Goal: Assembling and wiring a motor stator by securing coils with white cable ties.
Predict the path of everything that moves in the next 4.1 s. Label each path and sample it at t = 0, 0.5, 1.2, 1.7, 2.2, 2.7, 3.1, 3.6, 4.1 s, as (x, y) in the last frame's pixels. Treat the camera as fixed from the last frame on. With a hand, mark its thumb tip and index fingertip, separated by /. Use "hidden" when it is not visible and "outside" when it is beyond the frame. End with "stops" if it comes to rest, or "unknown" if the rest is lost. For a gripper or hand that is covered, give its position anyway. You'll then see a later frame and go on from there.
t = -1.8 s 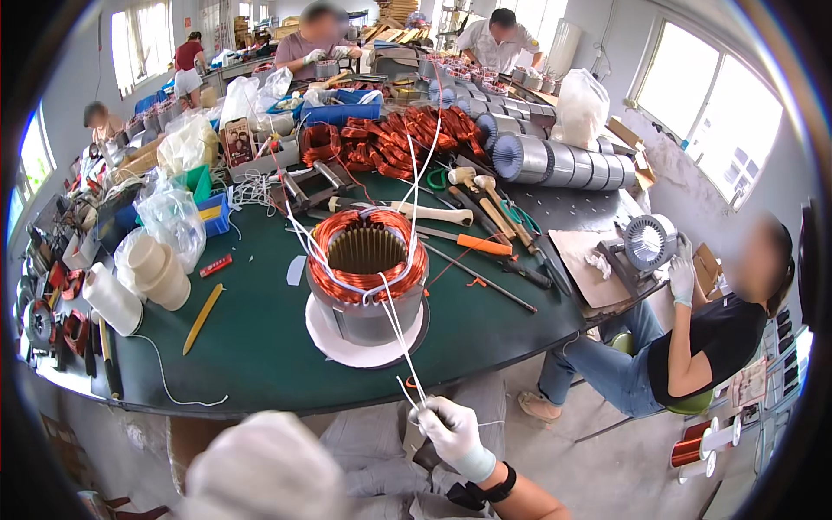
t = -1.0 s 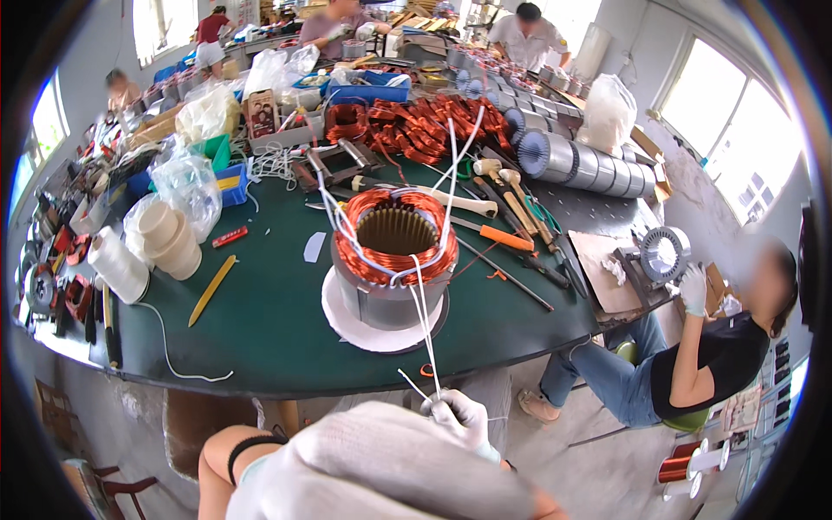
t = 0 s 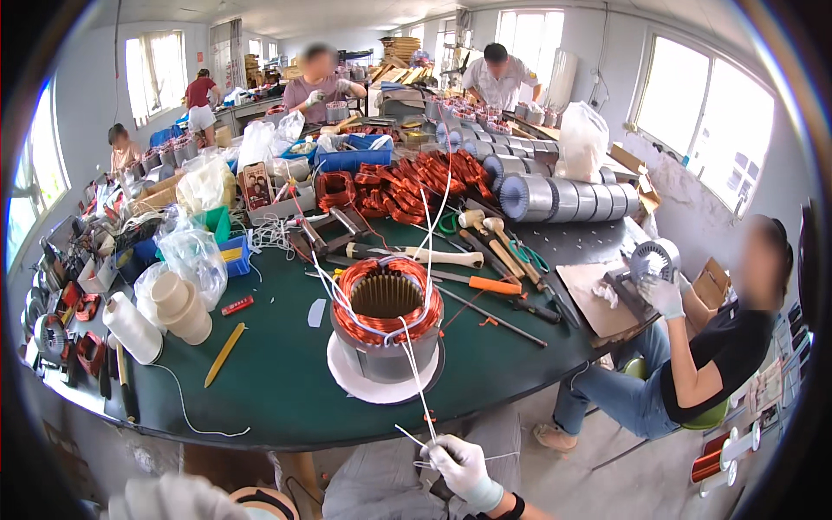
thin lacing needle: (410, 437) (408, 431) (416, 431) (416, 435) (408, 435) (458, 410) hidden hidden hidden
right hand: (431, 448)/(422, 453) (431, 444)/(424, 449) (438, 444)/(429, 448) (438, 448)/(428, 450) (428, 450)/(421, 450) (466, 421)/(464, 429) (468, 430)/(462, 445) (436, 451)/(428, 455) (423, 441)/(418, 444)

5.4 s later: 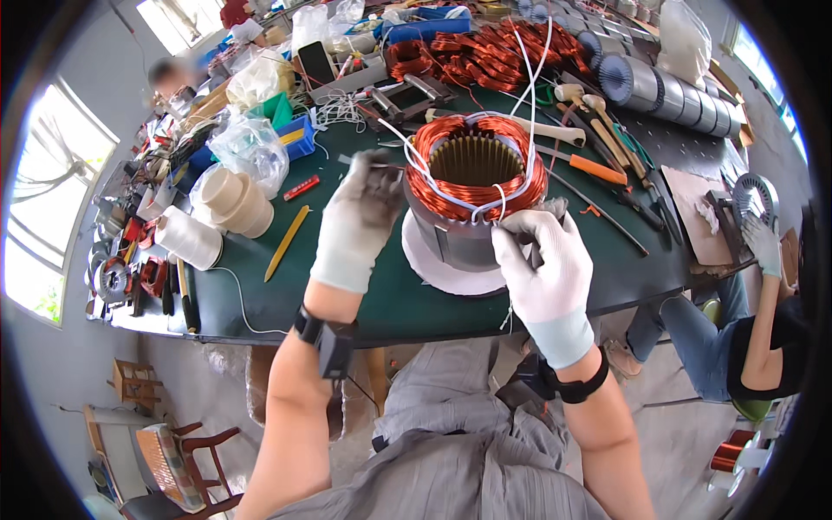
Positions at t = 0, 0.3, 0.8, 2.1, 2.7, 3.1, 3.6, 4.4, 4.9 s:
white lacing cord: (503, 227) (509, 260) (522, 281) (512, 282) (504, 285) (514, 293) (514, 293) (537, 309) (551, 289)
left hand: (366, 160)/(381, 155) (402, 236)/(411, 209) (411, 236)/(404, 225) (424, 282)/(450, 259) (415, 270)/(424, 266) (429, 277)/(438, 263) (481, 246)/(499, 221) (469, 225)/(487, 211) (484, 229)/(496, 211)
right hand: (501, 239)/(516, 224) (527, 236)/(534, 228) (615, 246)/(598, 242) (569, 57)/(553, 54) (578, 195)/(569, 178) (562, 205)/(556, 193) (530, 211)/(530, 188) (586, 411)/(564, 420) (635, 328)/(618, 305)

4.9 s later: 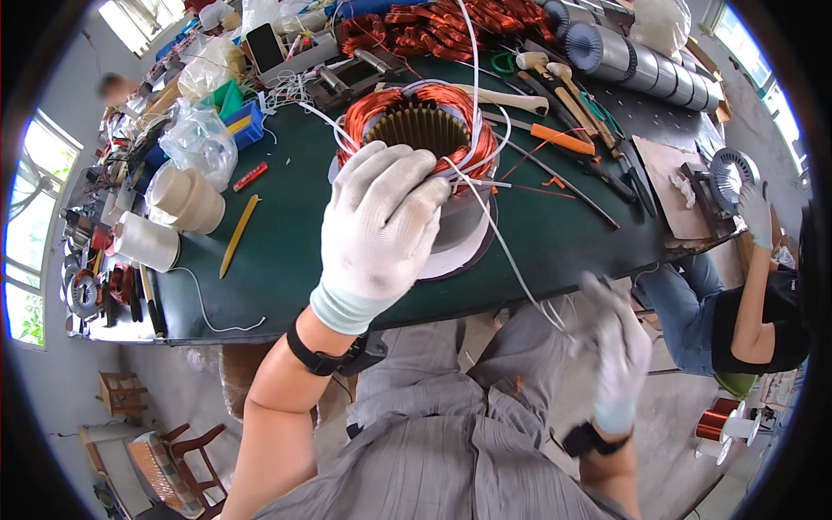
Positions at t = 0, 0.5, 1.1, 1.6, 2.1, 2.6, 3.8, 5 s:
white lacing cord: (514, 266) (447, 278) (446, 240) (458, 252) (453, 244) stops
left hand: (429, 207)/(440, 187) (427, 204)/(439, 187) (430, 190)/(448, 166) (446, 200)/(460, 180) (397, 205)/(366, 166) (352, 211)/(344, 195) (357, 256)/(387, 211) (360, 258)/(374, 238)
right hand: (607, 310)/(588, 284) (503, 265)/(463, 269) (489, 261)/(453, 262) (522, 274)/(480, 285) (471, 290)/(448, 294) (476, 288)/(450, 288) (475, 293)/(447, 291) (463, 288)/(449, 300)

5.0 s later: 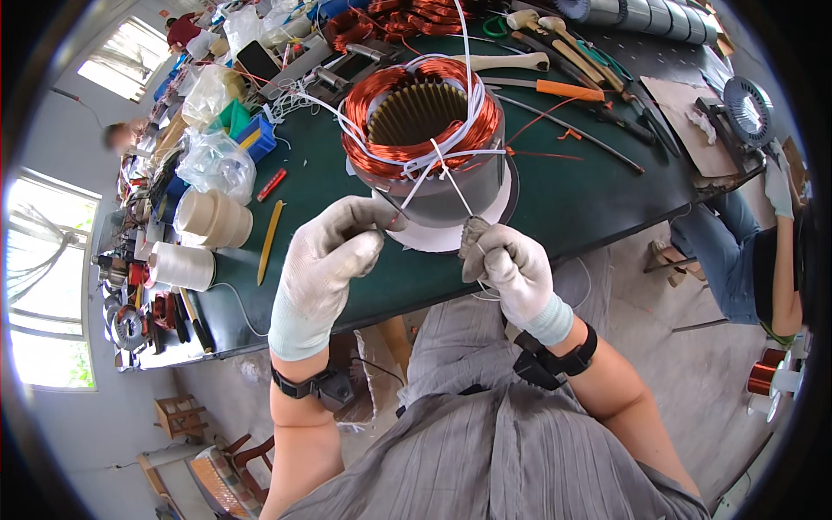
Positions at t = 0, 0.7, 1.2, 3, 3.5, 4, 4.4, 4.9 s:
white lacing cord: (468, 208) (458, 209) (459, 210) (450, 195) (462, 221) (467, 277) (466, 225) (552, 223)
left hand: (377, 240)/(391, 220) (358, 234)/(395, 183) (432, 122)/(438, 71) (436, 172)/(429, 143) (405, 161)/(401, 145) (499, 161)/(505, 127) (407, 270)/(412, 273) (437, 166)/(439, 127)
right hand: (484, 254)/(475, 269) (477, 256)/(464, 268) (472, 254)/(458, 266) (558, 176)/(526, 229) (490, 278)/(479, 289) (469, 286)/(462, 293) (487, 291)/(475, 297) (666, 297)/(664, 275)

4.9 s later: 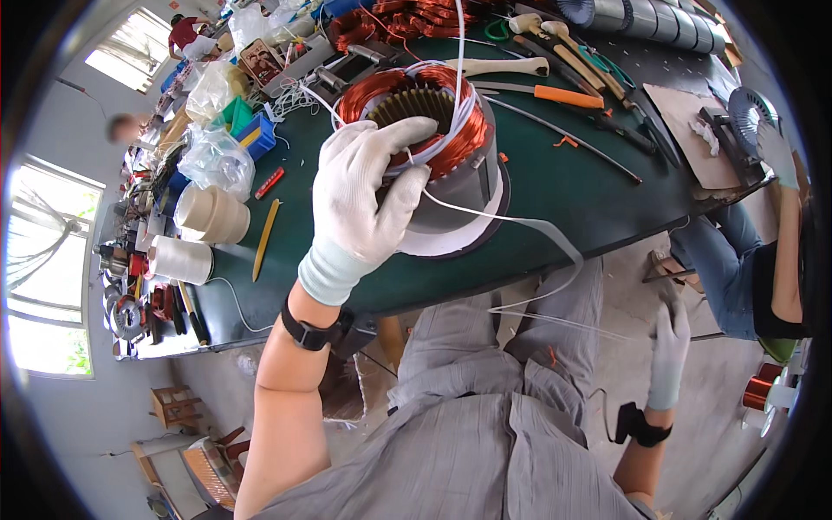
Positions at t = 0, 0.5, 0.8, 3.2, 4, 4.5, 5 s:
motor stator with copper coils: (422, 146) (426, 135) (418, 138) (394, 169) (419, 145) (440, 154) (440, 154)
white lacing cord: (546, 231) (459, 250) (421, 217) (493, 246) (485, 211) (463, 191) (469, 229)
thin lacing needle: hidden (443, 299) (430, 227) hidden (467, 222) (396, 105) hidden
left hand: (422, 174)/(424, 135) (404, 170)/(425, 144) (393, 150)/(409, 120) (409, 170)/(392, 148) (418, 182)/(406, 137) (341, 120)/(384, 46) (501, 376)/(531, 366)
right hand: (659, 310)/(659, 288) (468, 318)/(457, 317) (451, 247)/(425, 276) (713, 435)/(718, 419) (487, 247)/(453, 241) (540, 223)/(484, 180) (690, 349)/(689, 334)

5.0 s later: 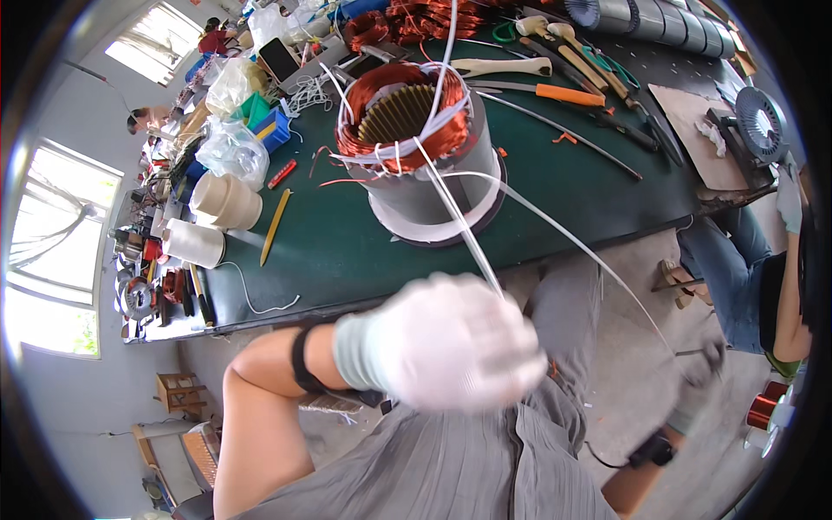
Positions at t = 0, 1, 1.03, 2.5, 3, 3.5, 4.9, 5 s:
motor stator with copper coils: (413, 140) (436, 127) (458, 126) (432, 115) (448, 127) (448, 127) (451, 136) (445, 128)
white lacing cord: (487, 221) (556, 268) (553, 275) (467, 174) (473, 149) (491, 231) (519, 278) (513, 269)
thin lacing needle: hidden hidden hidden (476, 185) (407, 80) hidden hidden hidden
left hand: (494, 363)/(526, 356) (432, 151)/(414, 135) (435, 153)/(416, 134) (432, 111)/(448, 102) (330, 57)/(388, 27) (492, 343)/(538, 330) (443, 199)/(428, 139) (440, 180)/(431, 128)
right hand: (702, 374)/(702, 358) (710, 478)/(717, 460) (711, 472)/(717, 455) (498, 194)/(461, 222) (546, 196)/(501, 125) (732, 354)/(728, 337) (692, 350)/(691, 330) (578, 339)/(569, 302)

